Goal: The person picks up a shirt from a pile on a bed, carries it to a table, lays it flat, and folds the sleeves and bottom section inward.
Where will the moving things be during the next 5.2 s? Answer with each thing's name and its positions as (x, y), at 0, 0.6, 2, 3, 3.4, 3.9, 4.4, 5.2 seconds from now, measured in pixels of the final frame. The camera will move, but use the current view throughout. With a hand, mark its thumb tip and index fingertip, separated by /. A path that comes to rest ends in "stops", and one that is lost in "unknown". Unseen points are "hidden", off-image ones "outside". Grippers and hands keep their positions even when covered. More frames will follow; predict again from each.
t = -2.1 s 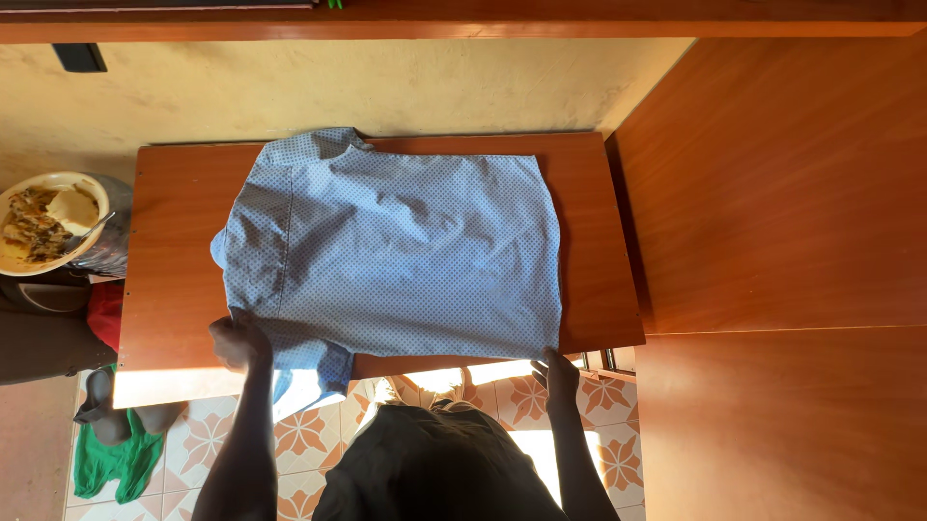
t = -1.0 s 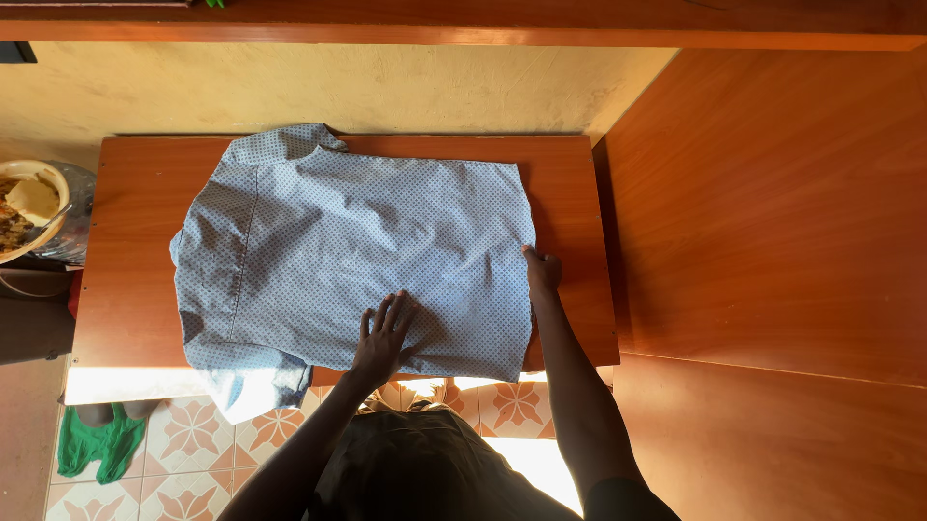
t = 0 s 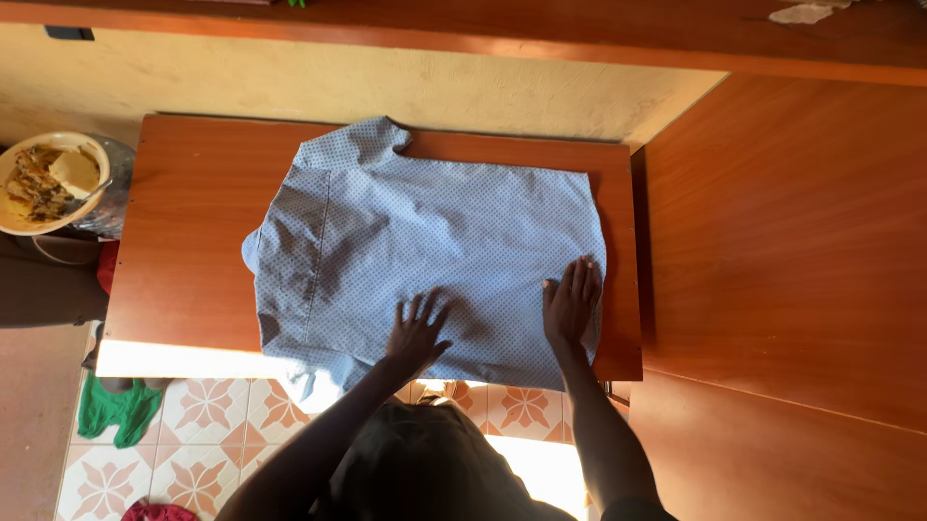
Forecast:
light blue dotted short-sleeved shirt: (429, 265) (423, 276) (411, 285) (410, 284) (410, 285) (415, 284) (410, 289) (411, 280)
left hand: (454, 344)/(451, 301) (412, 281)/(398, 245) (257, 291)/(275, 289) (226, 280)/(234, 281) (254, 261)/(294, 268) (294, 271)/(284, 256) (311, 275)/(275, 244) (228, 240)/(237, 248)
right hand: (541, 283)/(566, 262) (496, 330)/(523, 303) (364, 356)/(390, 320) stops

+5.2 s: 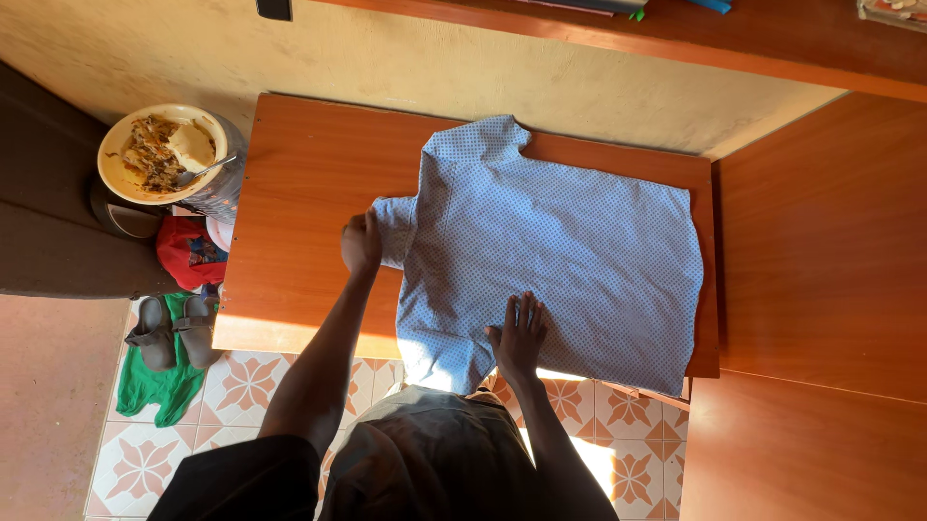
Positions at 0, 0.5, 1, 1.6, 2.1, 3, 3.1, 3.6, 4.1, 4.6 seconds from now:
light blue dotted short-sleeved shirt: (542, 265) (541, 265) (534, 262) (530, 258) (534, 256) (561, 269) (568, 274) (545, 267) (543, 265) (564, 288)
left hand: (369, 211)/(368, 221) (419, 218)/(402, 199) (459, 278)/(447, 239) (463, 222)/(441, 190) (450, 295)/(421, 256) (527, 368)/(520, 328) (531, 390)/(526, 349) (406, 356)/(389, 367) (419, 360)/(434, 347) (416, 372)/(409, 363)
right hand: (487, 327)/(514, 298) (484, 329)/(513, 299) (482, 328)/(509, 298) (481, 330)/(506, 296) (550, 327)/(569, 308) (633, 352)/(659, 335) (615, 369)/(638, 348) (663, 377)/(677, 401) (656, 386)/(646, 384) (700, 399)/(685, 395)

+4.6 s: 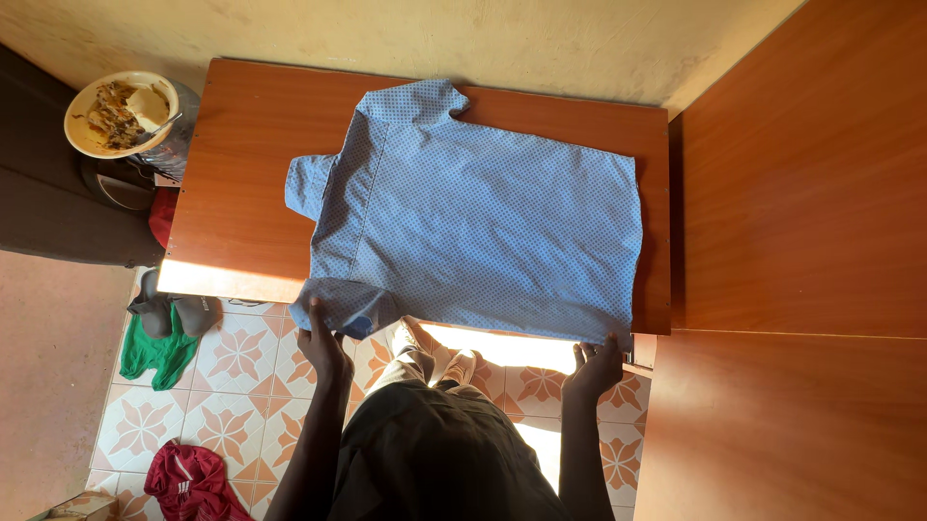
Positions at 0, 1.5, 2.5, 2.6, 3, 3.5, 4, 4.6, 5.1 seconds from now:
light blue dotted short-sleeved shirt: (471, 224) (463, 186) (477, 188) (483, 192) (493, 197) (477, 190) (462, 194) (464, 200) (456, 194)
left hand: (314, 302)/(318, 297) (422, 259)/(413, 218) (485, 286)/(487, 243) (483, 292)/(490, 247) (406, 276)/(392, 236) (350, 243)/(342, 224) (337, 243)/(334, 234) (341, 258)/(335, 242) (341, 257)/(336, 247)
right hand: (611, 337)/(604, 336) (512, 282)/(540, 263) (578, 275)/(608, 257) (585, 276)/(615, 257) (594, 269)/(623, 247) (407, 268)/(426, 243) (399, 271)/(416, 245) (384, 200)/(394, 165) (393, 179)/(409, 177)

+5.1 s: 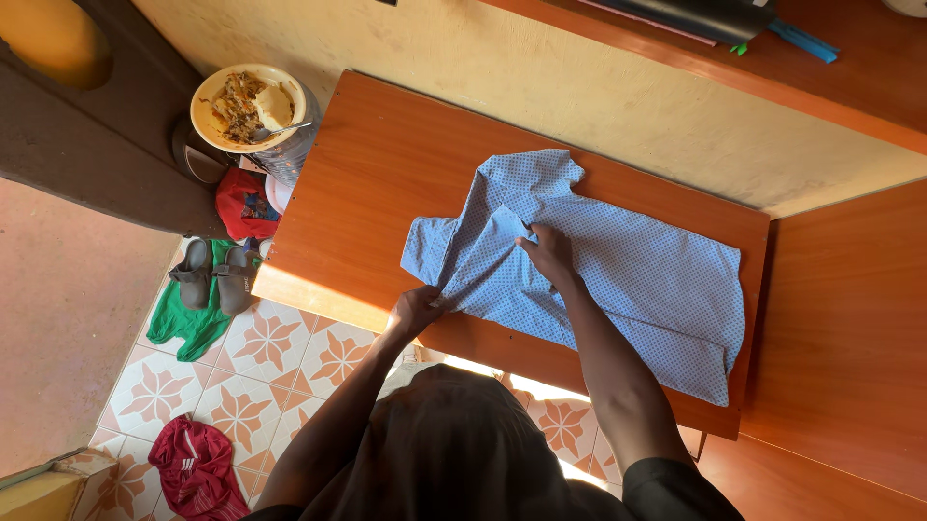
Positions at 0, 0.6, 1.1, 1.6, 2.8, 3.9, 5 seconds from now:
light blue dotted short-sleeved shirt: (577, 274) (581, 276) (573, 277) (572, 278) (595, 281) (595, 285) (577, 283)
left hand: (446, 307)/(440, 294) (440, 304)/(438, 297) (430, 294)/(428, 292) (494, 357)/(491, 307) (565, 347)/(566, 304) (477, 281)/(470, 250) (445, 276)/(441, 276)
right hand: (515, 244)/(530, 244) (489, 323)/(494, 314) (511, 332)/(529, 312) (498, 340)/(523, 309) (647, 356)/(686, 341) (560, 300)/(573, 288) (538, 317)/(536, 320)

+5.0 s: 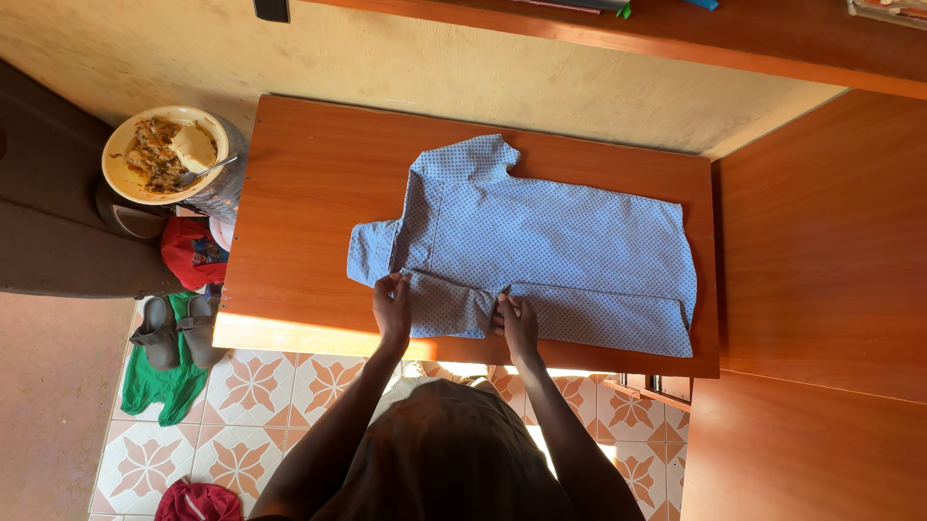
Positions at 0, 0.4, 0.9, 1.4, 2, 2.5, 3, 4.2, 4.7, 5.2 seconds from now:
left hand: (403, 280)/(400, 281) (418, 280)/(416, 299) (427, 283)/(427, 285) (421, 289)/(409, 251) (420, 276)/(415, 237) (423, 259)/(425, 246) (468, 314)/(457, 275) (424, 259)/(420, 255) (448, 278)/(449, 259) (452, 322)/(449, 281)
right hand: (504, 299)/(503, 302) (502, 289)/(500, 294) (495, 290)/(495, 292) (482, 299)/(479, 299) (476, 298)/(475, 302) (475, 298)/(474, 299) (477, 296)/(476, 298) (490, 274)/(499, 300) (492, 275)/(493, 291) (453, 309)/(464, 281)

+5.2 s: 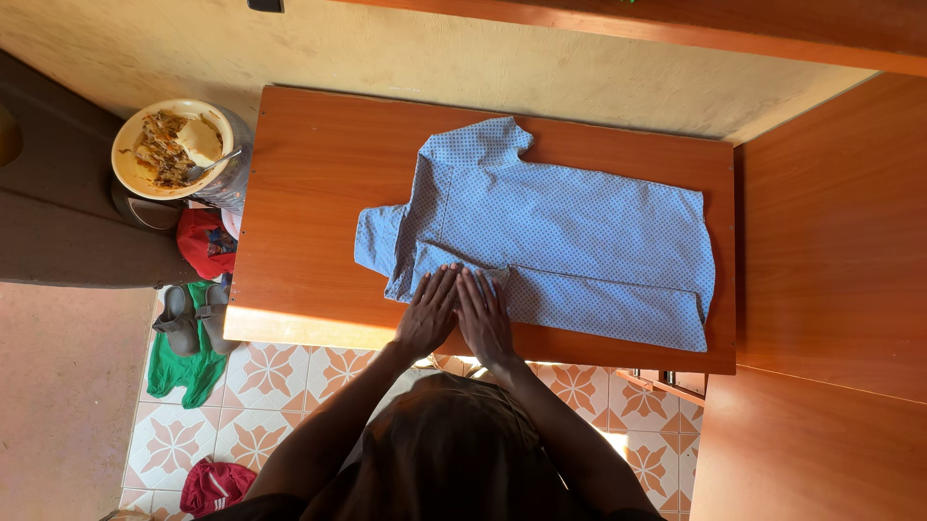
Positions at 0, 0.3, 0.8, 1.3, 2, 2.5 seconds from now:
light blue dotted short-sleeved shirt: (546, 243) (548, 246) (530, 266) (529, 256) (543, 273) (537, 259)
left hand: (460, 317)/(456, 276) (456, 315)/(438, 271) (439, 322)/(422, 282) (522, 327)/(524, 284) (534, 337)/(529, 297) (547, 221)/(536, 194)
right hand: (461, 304)/(471, 276) (473, 322)/(488, 289) (480, 345)/(499, 314) (550, 316)/(574, 290) (648, 352)/(673, 332) (645, 335)/(665, 318)

